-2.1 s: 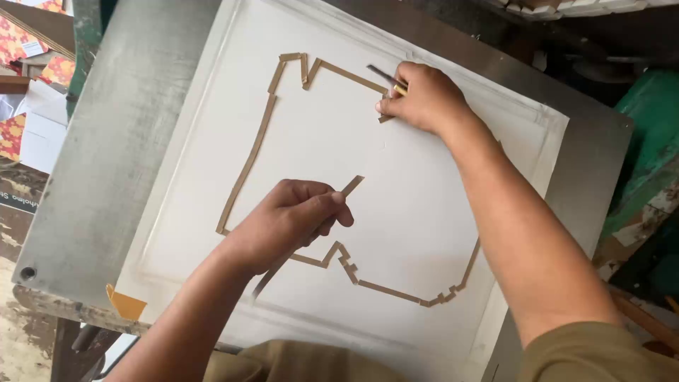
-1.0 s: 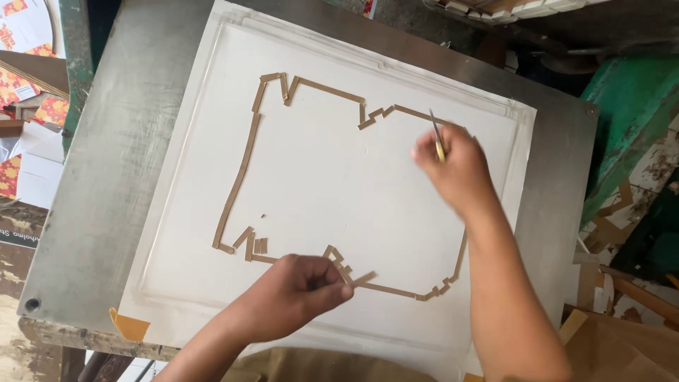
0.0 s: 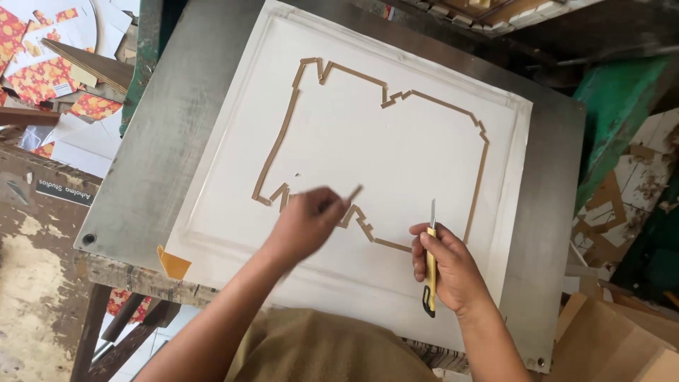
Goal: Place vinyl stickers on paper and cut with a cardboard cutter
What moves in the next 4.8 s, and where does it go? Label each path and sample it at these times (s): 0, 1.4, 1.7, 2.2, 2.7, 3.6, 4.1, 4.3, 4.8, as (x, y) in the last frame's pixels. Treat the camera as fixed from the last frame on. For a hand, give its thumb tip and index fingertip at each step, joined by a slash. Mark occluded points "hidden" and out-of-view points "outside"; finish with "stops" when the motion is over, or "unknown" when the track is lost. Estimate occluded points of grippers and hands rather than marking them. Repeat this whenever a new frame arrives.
yellow utility knife: (431, 260) (403, 97) (396, 102) (411, 125) (419, 135) (430, 125) (431, 102) (425, 105) (402, 102)
long brown sticker strip: (320, 229) (376, 181) (369, 190) (366, 189) (366, 190) (380, 159) (395, 174) (395, 177) (373, 178)
left hand: (344, 204)/(342, 213) (380, 131)/(376, 148) (383, 129)/(378, 148) (372, 139)/(372, 145) (376, 139)/(373, 147) (406, 133)/(387, 149) (386, 131)/(392, 141) (385, 134)/(391, 142) (390, 126)/(378, 141)
right hand: (422, 236)/(414, 230) (394, 108)/(401, 108) (382, 121)/(389, 104) (416, 131)/(397, 118) (414, 135)/(394, 128) (404, 131)/(409, 117) (414, 102)/(417, 95) (410, 109)/(410, 102) (387, 120)/(399, 105)

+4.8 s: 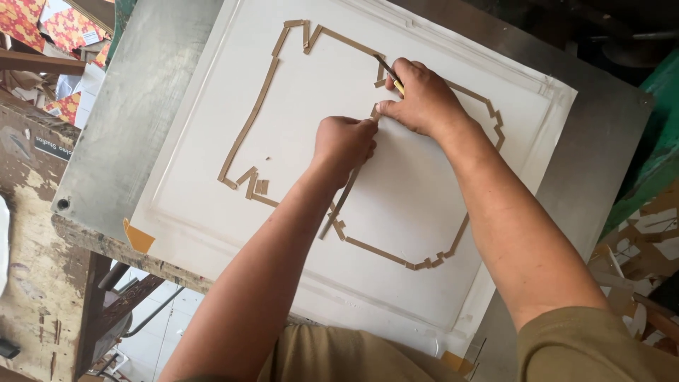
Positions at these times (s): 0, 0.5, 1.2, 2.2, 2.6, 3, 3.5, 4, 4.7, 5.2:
yellow utility knife: (400, 88) (399, 114) (414, 129) (375, 234) (416, 158) (376, 160) (359, 161) (371, 190) (382, 200) (385, 182)
long brown sticker strip: (352, 176) (353, 179) (329, 199) (338, 245) (324, 251) (326, 243) (328, 247) (328, 246) (331, 253) (335, 249)
left hand: (375, 120)/(355, 138) (368, 129)/(370, 136) (382, 146)/(383, 143) (349, 247)/(331, 226) (336, 199)/(339, 212) (337, 193)/(340, 203) (335, 196)/(340, 204) (332, 199)/(338, 204) (349, 232)/(354, 227) (347, 200)/(353, 206)
right hand: (380, 109)/(396, 91) (411, 120)/(387, 101) (403, 126)/(386, 123) (354, 236)/(354, 221) (398, 155)/(404, 137) (365, 166)/(363, 156) (341, 184)/(357, 157) (371, 196)/(352, 178) (373, 195)/(356, 193) (367, 180)/(365, 172)

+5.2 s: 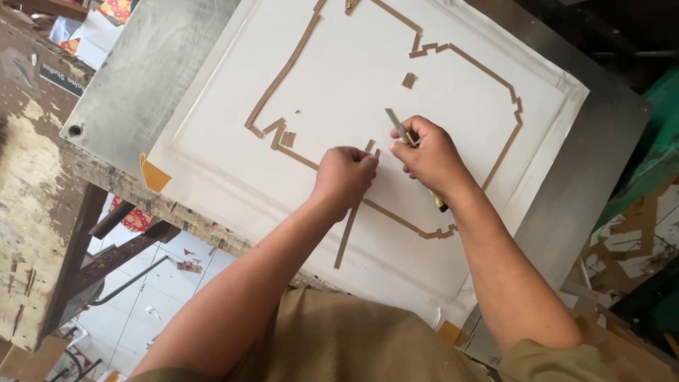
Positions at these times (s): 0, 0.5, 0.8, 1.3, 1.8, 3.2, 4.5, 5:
yellow utility knife: (412, 149) (397, 169) (405, 183) (419, 139) (397, 130) (404, 161) (355, 237) (350, 217)
long brown sticker strip: (354, 210) (344, 222) (358, 193) (356, 206) (352, 203) (351, 220) (310, 224) (220, 61)
left hand: (373, 162)/(376, 170) (371, 169)/(366, 180) (375, 182)/(362, 186) (366, 159)/(365, 171) (365, 161)/(365, 167) (382, 206)/(384, 203) (320, 223)/(296, 222) (244, 27)/(244, 44)
right hand: (395, 144)/(393, 137) (376, 165)/(379, 170) (385, 171)/(388, 173) (402, 136)/(404, 130) (377, 142)/(390, 134) (398, 164)/(383, 152) (327, 223)/(333, 230) (360, 187)/(353, 181)

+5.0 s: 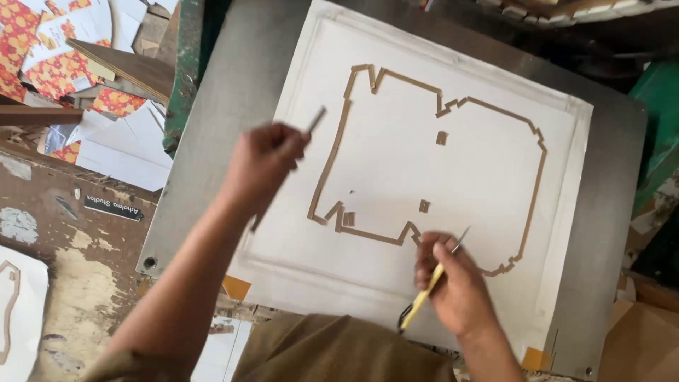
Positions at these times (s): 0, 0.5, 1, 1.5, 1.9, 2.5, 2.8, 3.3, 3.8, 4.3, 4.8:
yellow utility knife: (433, 280) (471, 222) (467, 160) (413, 61) (404, 62) (413, 98) (412, 100) (414, 101) (428, 108) (425, 80) (432, 80)
long brown sticker strip: (287, 170) (366, 124) (370, 122) (373, 122) (371, 127) (369, 127) (368, 129) (379, 146) (389, 123) (385, 100) (372, 113)
left hand: (305, 136)/(305, 149) (374, 100)/(376, 112) (373, 94)/(376, 103) (370, 91)/(378, 104) (378, 86)/(380, 104) (378, 94)/(378, 105) (377, 94)/(377, 101) (402, 132)/(406, 130) (392, 123)/(392, 123) (383, 99)/(367, 109) (383, 84)/(377, 87)
right hand: (434, 250)/(423, 244) (467, 218)/(461, 207) (457, 155)/(454, 146) (399, 70)/(404, 70) (384, 82)/(403, 71) (419, 104)/(403, 87) (419, 105)/(403, 92) (418, 111)/(398, 88) (404, 111)/(409, 96) (406, 81)/(414, 71) (418, 77)/(421, 72)

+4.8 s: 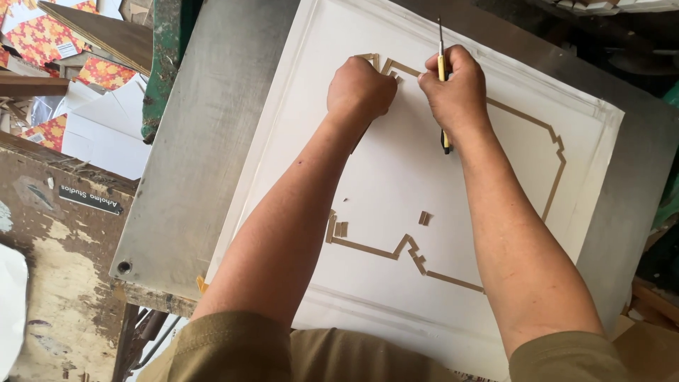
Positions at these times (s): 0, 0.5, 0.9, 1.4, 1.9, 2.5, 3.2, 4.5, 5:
yellow utility knife: (442, 80) (423, 61) (423, 62) (418, 99) (415, 101) (444, 103) (439, 73) (413, 91) (428, 104)
long brown sticker strip: (371, 115) (373, 118) (374, 119) (371, 121) (368, 121) (378, 118) (384, 93) (375, 114) (384, 124)
left hand: (386, 83)/(379, 85) (382, 96)/(384, 112) (380, 104)/(383, 121) (377, 106)/(381, 121) (375, 104)/(380, 122) (379, 110)/(379, 120) (387, 85)/(375, 110) (375, 95)/(379, 109) (388, 118)/(402, 100)
right hand: (427, 75)/(430, 70) (395, 77)/(418, 68) (393, 79)/(422, 60) (425, 103)/(403, 83) (425, 101)/(399, 84) (419, 89)/(414, 83) (407, 65)/(433, 23) (422, 98)/(401, 78) (410, 97)/(396, 84)

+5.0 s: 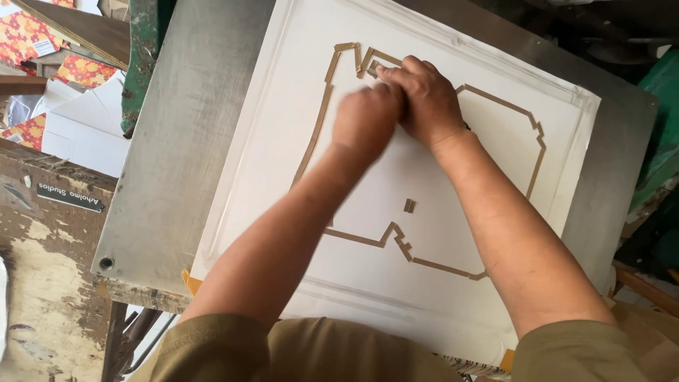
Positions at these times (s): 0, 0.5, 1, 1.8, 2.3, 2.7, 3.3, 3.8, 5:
yellow utility knife: (412, 91) (418, 105) (438, 73) (409, 52) (408, 82) (398, 88) (421, 95) (409, 120) outside
long brown sticker strip: (369, 112) (375, 101) (361, 87) (368, 79) (369, 78) (370, 78) (363, 142) (331, 191) (434, 346)
left hand: (373, 106)/(386, 88) (378, 105)/(381, 102) (361, 80)/(363, 75) (366, 74)/(358, 73) (358, 81)/(360, 72) (363, 85)/(360, 75) (361, 142)/(361, 128) (325, 200)/(328, 178) (303, 207)/(313, 169)
right hand: (394, 85)/(380, 71) (388, 93)/(393, 94) (415, 54)/(447, 10) (381, 61)/(399, 53) (401, 86)/(388, 59) (399, 88)/(381, 71) (401, 76)/(396, 43) (381, 107)/(385, 112) (471, 363)/(476, 359)

